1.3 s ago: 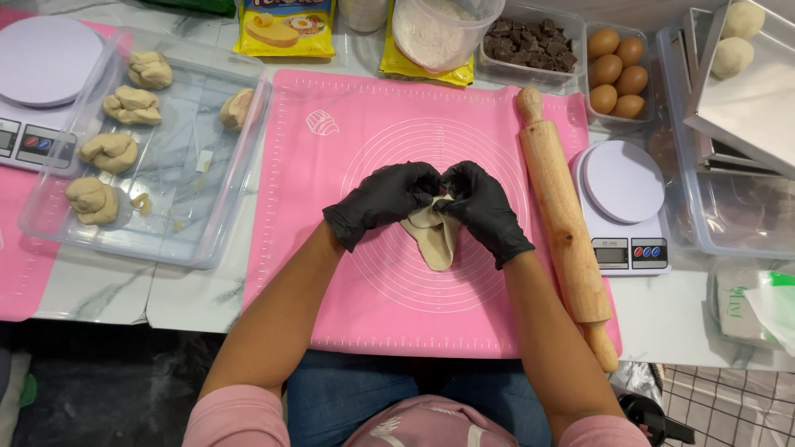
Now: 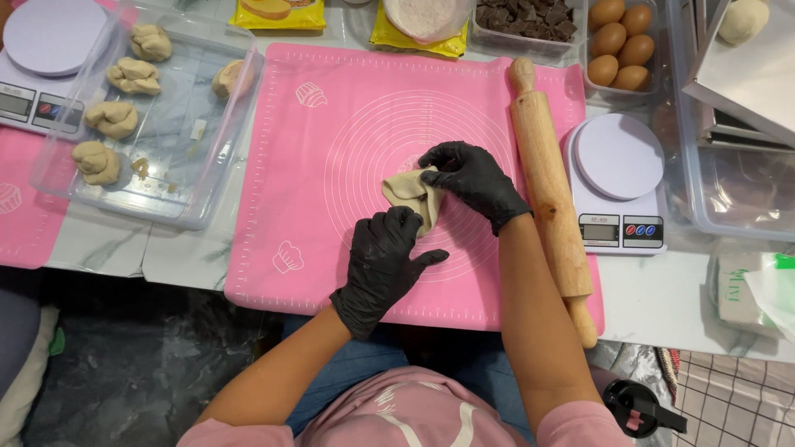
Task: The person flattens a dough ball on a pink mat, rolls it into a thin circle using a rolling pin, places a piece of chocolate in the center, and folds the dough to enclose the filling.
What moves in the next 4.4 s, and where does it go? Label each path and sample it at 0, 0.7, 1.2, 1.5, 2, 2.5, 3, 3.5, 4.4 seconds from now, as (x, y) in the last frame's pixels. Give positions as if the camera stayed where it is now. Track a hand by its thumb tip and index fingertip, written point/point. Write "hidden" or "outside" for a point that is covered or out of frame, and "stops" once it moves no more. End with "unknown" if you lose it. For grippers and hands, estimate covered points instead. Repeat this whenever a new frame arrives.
pale dough piece with filling: (414, 200) (428, 192) (425, 190) (415, 191) (416, 189) (417, 189) (424, 190) (433, 193) (427, 189)
left hand: (442, 255)/(416, 225) (430, 188)/(428, 185) (435, 177)/(432, 168) (428, 171)/(417, 149) (395, 187)/(383, 178) (404, 184)/(391, 171) (434, 173)/(426, 158) (448, 178)/(439, 170) (412, 165)/(406, 149)
right hand: (416, 181)/(419, 167) (419, 181)/(421, 166) (438, 178)/(429, 163) (419, 182)/(418, 161) (416, 179)/(416, 163) (416, 179)/(418, 166) (419, 181)/(421, 168) (441, 166)/(434, 158) (425, 179)/(424, 160)

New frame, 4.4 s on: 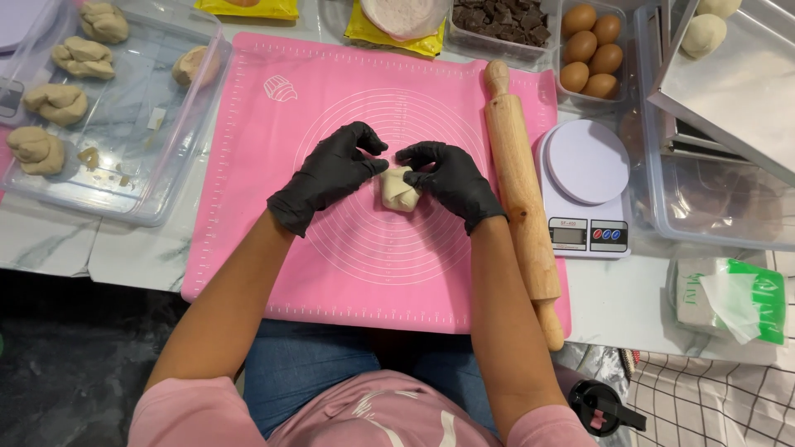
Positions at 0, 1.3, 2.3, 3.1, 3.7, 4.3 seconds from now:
pale dough piece with filling: (400, 189) (402, 191) (404, 191) (407, 147) (439, 146) (451, 159)
left hand: (384, 164)/(378, 147) (410, 219)/(418, 176) (399, 209)/(418, 178) (413, 144)/(410, 131) (448, 149)/(448, 137) (427, 133)/(459, 134)
right hand: (397, 179)/(397, 159) (417, 145)/(414, 142) (440, 125)/(430, 125) (442, 116)/(431, 113) (447, 118)/(438, 99) (444, 131)/(506, 119)

